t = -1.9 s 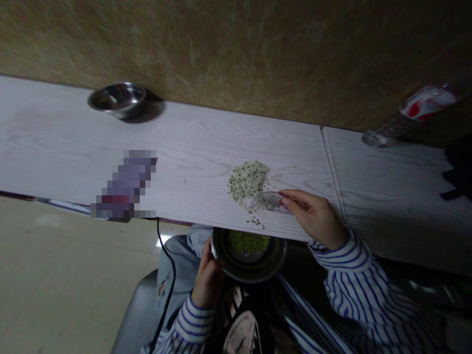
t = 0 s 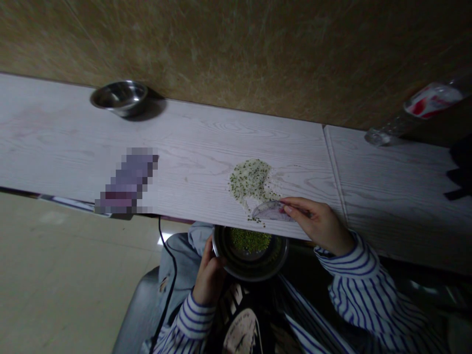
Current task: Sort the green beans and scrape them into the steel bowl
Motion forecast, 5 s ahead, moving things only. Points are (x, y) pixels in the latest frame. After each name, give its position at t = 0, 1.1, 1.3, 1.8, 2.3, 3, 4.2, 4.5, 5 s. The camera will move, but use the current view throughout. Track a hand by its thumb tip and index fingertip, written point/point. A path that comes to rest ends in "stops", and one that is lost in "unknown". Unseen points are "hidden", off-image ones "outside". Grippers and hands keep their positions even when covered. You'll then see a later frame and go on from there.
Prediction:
steel bowl of green beans: (250, 249) (251, 248) (251, 249) (250, 249) (251, 249) (245, 250) (239, 258) (241, 257) (243, 254)
clear plastic protractor: (271, 210) (269, 208) (265, 208) (274, 211) (277, 219) (254, 220) (294, 216) (298, 212) (294, 213)
left hand: (224, 257)/(221, 231) (226, 257)/(222, 231) (225, 258)/(222, 233) (224, 258)/(219, 230) (226, 257)/(220, 230) (221, 259)/(215, 232) (213, 266)/(211, 242) (215, 264)/(214, 241) (218, 259)/(214, 235)
right hand: (285, 207)/(276, 202) (282, 206)/(273, 200) (279, 206)/(270, 201) (288, 212)/(280, 204) (290, 226)/(285, 216) (271, 222)/(262, 214) (303, 219)/(302, 211) (306, 217)/(306, 208) (307, 215)/(304, 211)

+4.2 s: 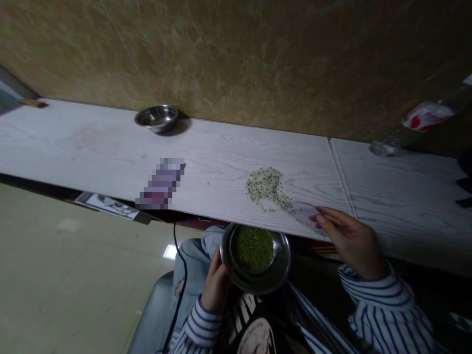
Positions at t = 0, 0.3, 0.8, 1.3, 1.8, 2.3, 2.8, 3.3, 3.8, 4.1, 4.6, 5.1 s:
clear plastic protractor: (306, 214) (310, 211) (306, 214) (297, 218) (272, 207) (273, 190) (286, 157) (272, 167) (270, 173) (268, 176) (266, 181) (266, 184)
left hand: (232, 262)/(229, 241) (233, 260)/(232, 240) (237, 255)/(232, 235) (236, 250)/(229, 231) (233, 248)/(229, 231) (234, 250)/(228, 231) (234, 250)/(228, 230) (233, 250)/(229, 229) (233, 252)/(226, 231) (232, 253)/(227, 232) (230, 255)/(224, 232) (230, 257)/(225, 233)
right hand: (315, 216)/(313, 211) (317, 215)/(317, 209) (318, 215)/(316, 212) (314, 214)/(306, 215) (286, 204)/(278, 203) (286, 187)/(277, 185) (291, 158)/(288, 154) (278, 166)/(275, 162) (278, 172)/(272, 169) (276, 177)/(270, 173) (274, 182)/(268, 179) (276, 186)/(268, 181)

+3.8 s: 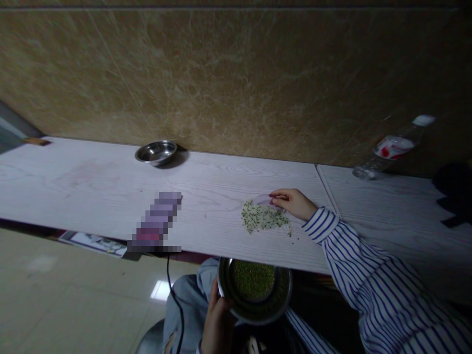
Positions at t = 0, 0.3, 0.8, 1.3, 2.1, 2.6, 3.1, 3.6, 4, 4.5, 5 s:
clear plastic protractor: (265, 202) (263, 205) (261, 211) (262, 214) (262, 220) (266, 224) (281, 238) (279, 242) (279, 246) (286, 243) (285, 245)
pile of green beans and rice: (261, 216) (261, 218) (259, 221) (259, 223) (258, 227) (259, 226) stops
left hand: (231, 294)/(224, 267) (231, 296)/(224, 268) (228, 299)/(222, 270) (229, 301)/(223, 270) (230, 303)/(224, 271) (232, 303)/(227, 272) (233, 302)/(226, 271) (233, 301)/(227, 273) (234, 302)/(227, 272) (234, 303)/(229, 274) (236, 302)/(230, 275)
right hand: (272, 201)/(266, 198) (270, 206)/(264, 203) (269, 212)/(263, 208) (271, 216)/(263, 211) (274, 221)/(265, 215) (278, 224)/(269, 218) (296, 239)/(287, 236) (295, 241)/(285, 238) (296, 244)/(286, 241) (301, 244)/(293, 240) (300, 247)/(291, 243)

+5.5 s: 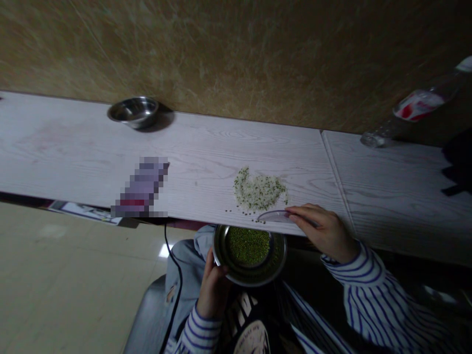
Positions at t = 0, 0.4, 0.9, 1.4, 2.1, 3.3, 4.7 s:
steel bowl of green beans: (249, 253) (249, 253) (248, 252) (248, 252) (248, 251) (242, 250) (235, 248)
clear plastic protractor: (275, 216) (275, 212) (274, 210) (272, 209) (270, 213) (256, 211) (246, 206)
left hand: (228, 264)/(222, 239) (227, 264)/(221, 239) (226, 264)/(221, 239) (225, 264)/(220, 238) (226, 264)/(221, 239) (219, 264)/(214, 239) (212, 264)/(206, 238)
right hand: (292, 215)/(283, 212) (292, 213)/(284, 208) (289, 211)/(281, 206) (287, 211)/(279, 205) (285, 213)/(277, 207) (271, 211)/(263, 205) (261, 205)/(253, 200)

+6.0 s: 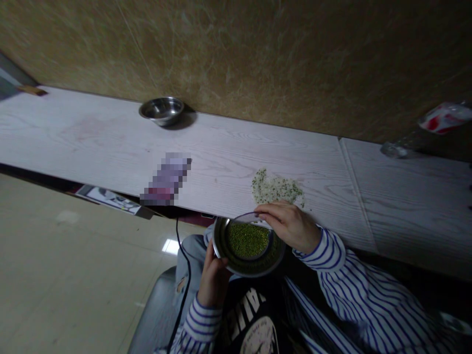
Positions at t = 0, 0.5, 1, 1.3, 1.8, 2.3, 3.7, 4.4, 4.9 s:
steel bowl of green beans: (249, 244) (258, 247) (264, 249) (269, 253) stops
clear plastic protractor: (247, 220) (281, 212) (277, 224) (300, 220) (323, 207) (328, 211) (319, 211) (322, 205) (318, 207)
left hand: (227, 257)/(220, 231) (235, 259)/(231, 234) (242, 258)/(238, 235) (246, 259)/(241, 233) stops
right hand: (260, 214)/(251, 213) (296, 212)/(287, 207) (293, 225)/(284, 220) (319, 223)/(310, 216) (339, 212)/(332, 205) (345, 216)/(338, 209) (335, 215)/(329, 208) (335, 208)/(328, 201) (332, 210)/(325, 203)

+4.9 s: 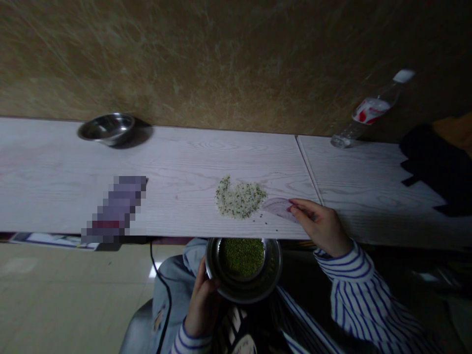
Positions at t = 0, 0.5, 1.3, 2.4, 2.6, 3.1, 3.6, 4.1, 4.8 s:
clear plastic protractor: (280, 207) (278, 210) (277, 215) (267, 210) (263, 212) (262, 213) (258, 215) (261, 218) (257, 216)
right hand: (291, 208)/(286, 202) (290, 210)/(284, 204) (290, 214)/(283, 207) (278, 209)/(271, 203) (276, 210)/(268, 205) (274, 212)/(266, 207) (271, 212)/(262, 208) (275, 215)/(266, 210) (269, 212)/(260, 208)

